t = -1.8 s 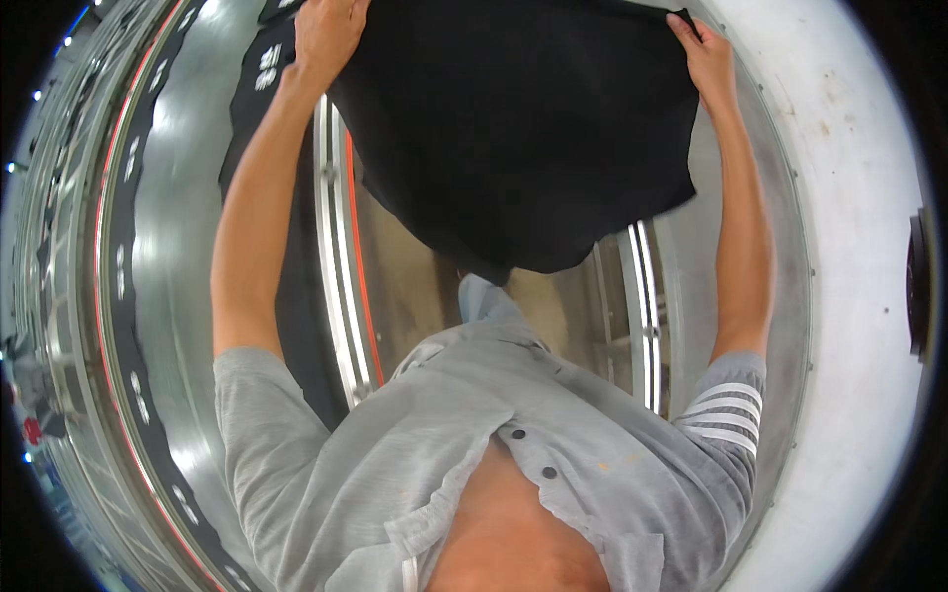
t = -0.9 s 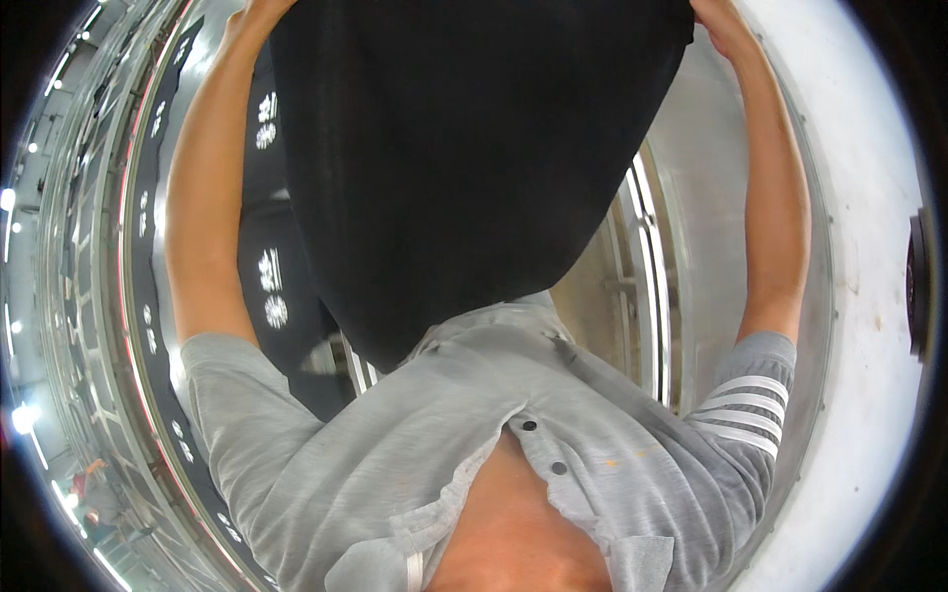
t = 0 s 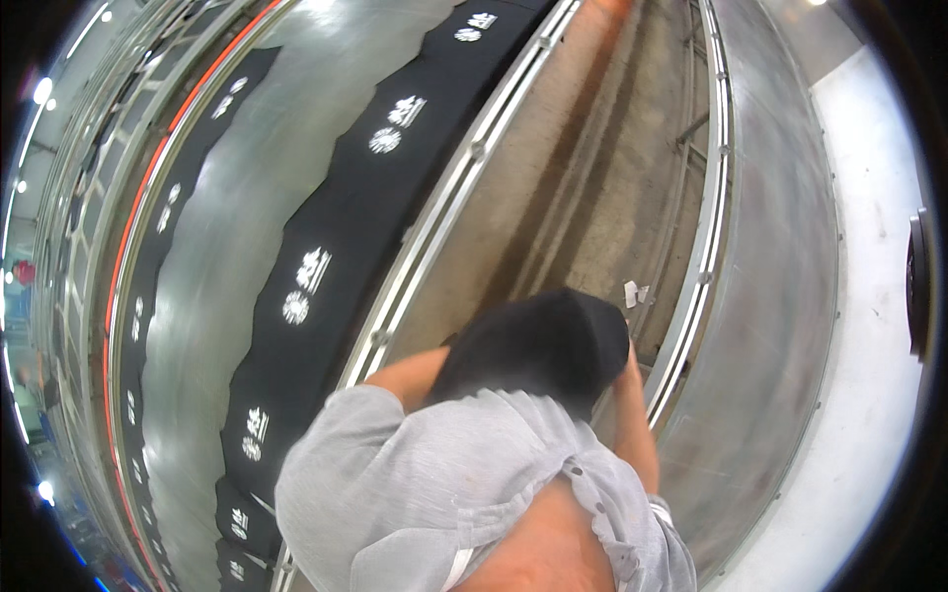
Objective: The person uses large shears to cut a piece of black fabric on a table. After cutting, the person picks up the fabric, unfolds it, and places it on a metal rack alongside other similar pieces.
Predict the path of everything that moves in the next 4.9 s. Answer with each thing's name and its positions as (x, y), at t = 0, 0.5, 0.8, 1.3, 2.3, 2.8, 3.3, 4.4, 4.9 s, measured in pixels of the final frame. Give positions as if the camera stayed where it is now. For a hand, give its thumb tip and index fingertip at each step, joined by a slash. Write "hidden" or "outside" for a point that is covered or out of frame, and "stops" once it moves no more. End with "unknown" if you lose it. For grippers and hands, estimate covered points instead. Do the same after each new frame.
plain black fabric panel: (541, 348) (607, 69) (614, 26) outside outside outside outside outside outside
left hand: (600, 248)/(608, 250) (610, 34)/(621, 47) outside/(607, 6) outside outside outside outside outside outside
right hand: (630, 319)/(594, 321) (690, 88)/(656, 91) (662, 36)/(644, 45) (704, 16)/(698, 16) outside outside outside outside outside

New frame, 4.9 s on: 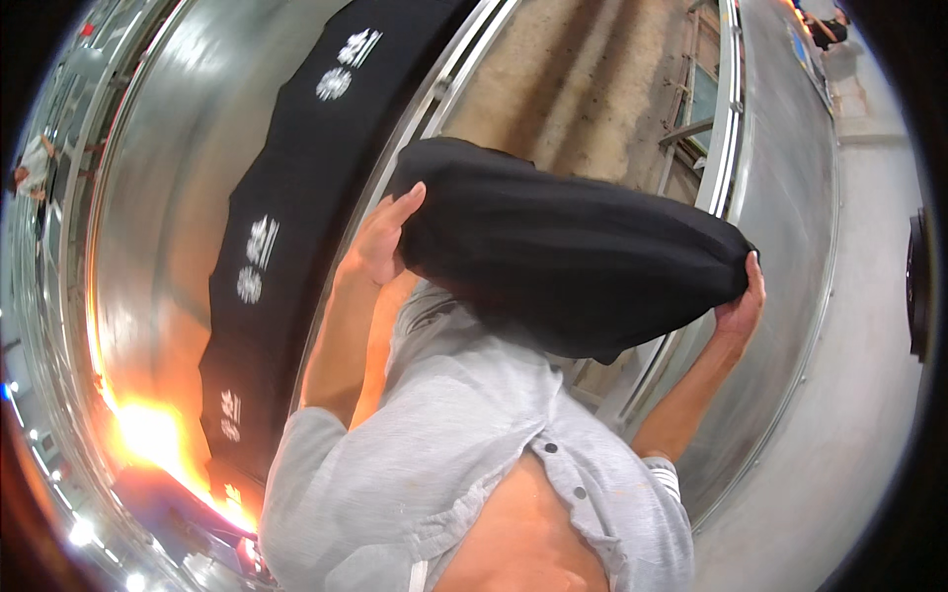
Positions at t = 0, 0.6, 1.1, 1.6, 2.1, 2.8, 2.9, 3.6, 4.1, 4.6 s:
plain black fabric panel: (563, 252) outside outside outside outside outside outside hidden hidden hidden
left hand: (418, 181)/(439, 187) outside outside outside outside outside outside unknown
right hand: (752, 252)/(741, 245) (764, 47)/(759, 51) outside outside outside unknown

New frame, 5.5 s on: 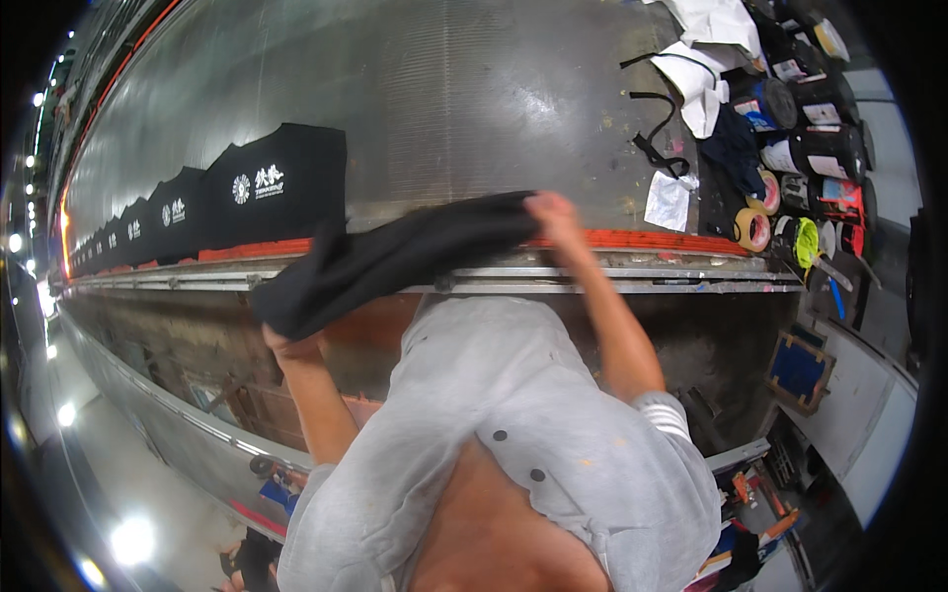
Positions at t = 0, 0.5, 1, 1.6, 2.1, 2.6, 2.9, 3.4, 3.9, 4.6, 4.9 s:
plain black fabric panel: (393, 259) (634, 298) (688, 231) (465, 239) (428, 153) (454, 150) (448, 144) (445, 149) (448, 153) stops
left hand: (288, 302)/(290, 267) (541, 289)/(523, 271) (523, 267)/(528, 252) (325, 277)/(327, 266) (267, 166)/(274, 147) (335, 145)/(337, 143) (335, 176)/(320, 150) (326, 193)/(316, 163) (333, 196)/(321, 165) (331, 207)/(324, 175) (331, 207)/(323, 176)
right hand: (528, 202)/(530, 196) (865, 339)/(857, 312) (904, 245)/(903, 225) (651, 245)/(640, 235) (655, 162)/(645, 145) (602, 159)/(601, 158) (594, 150)/(608, 131) (599, 155)/(605, 137) (598, 166)/(606, 148) stops

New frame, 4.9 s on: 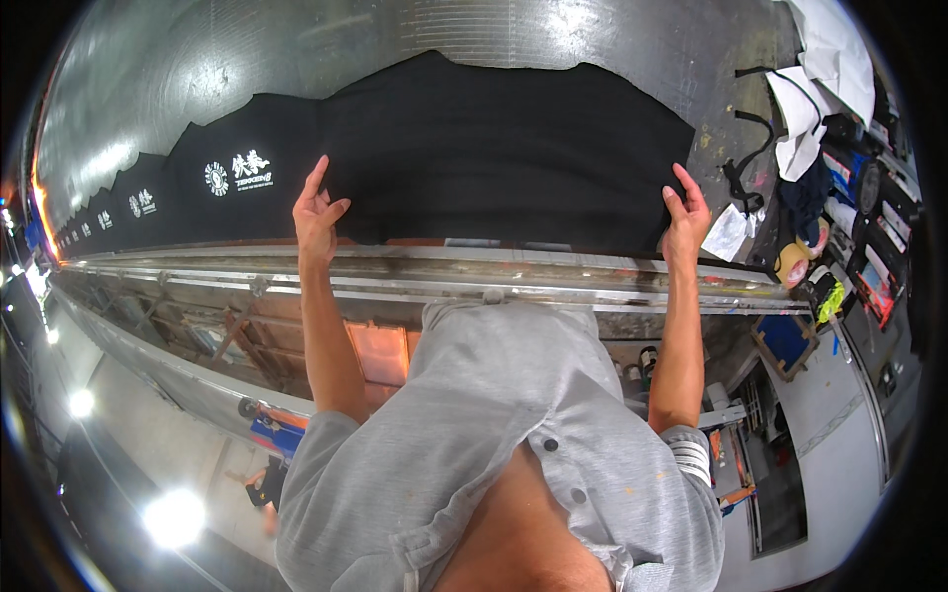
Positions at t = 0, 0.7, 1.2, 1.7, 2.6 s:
left hand: (348, 204)/(330, 162) (475, 148)/(437, 101) (606, 167)/(581, 94) (495, 134)/(452, 83) (366, 203)/(322, 206)
right hand: (664, 190)/(675, 167) (657, 184)/(669, 163) (666, 181)/(676, 164) (674, 171)/(681, 159) (673, 225)/(675, 218)

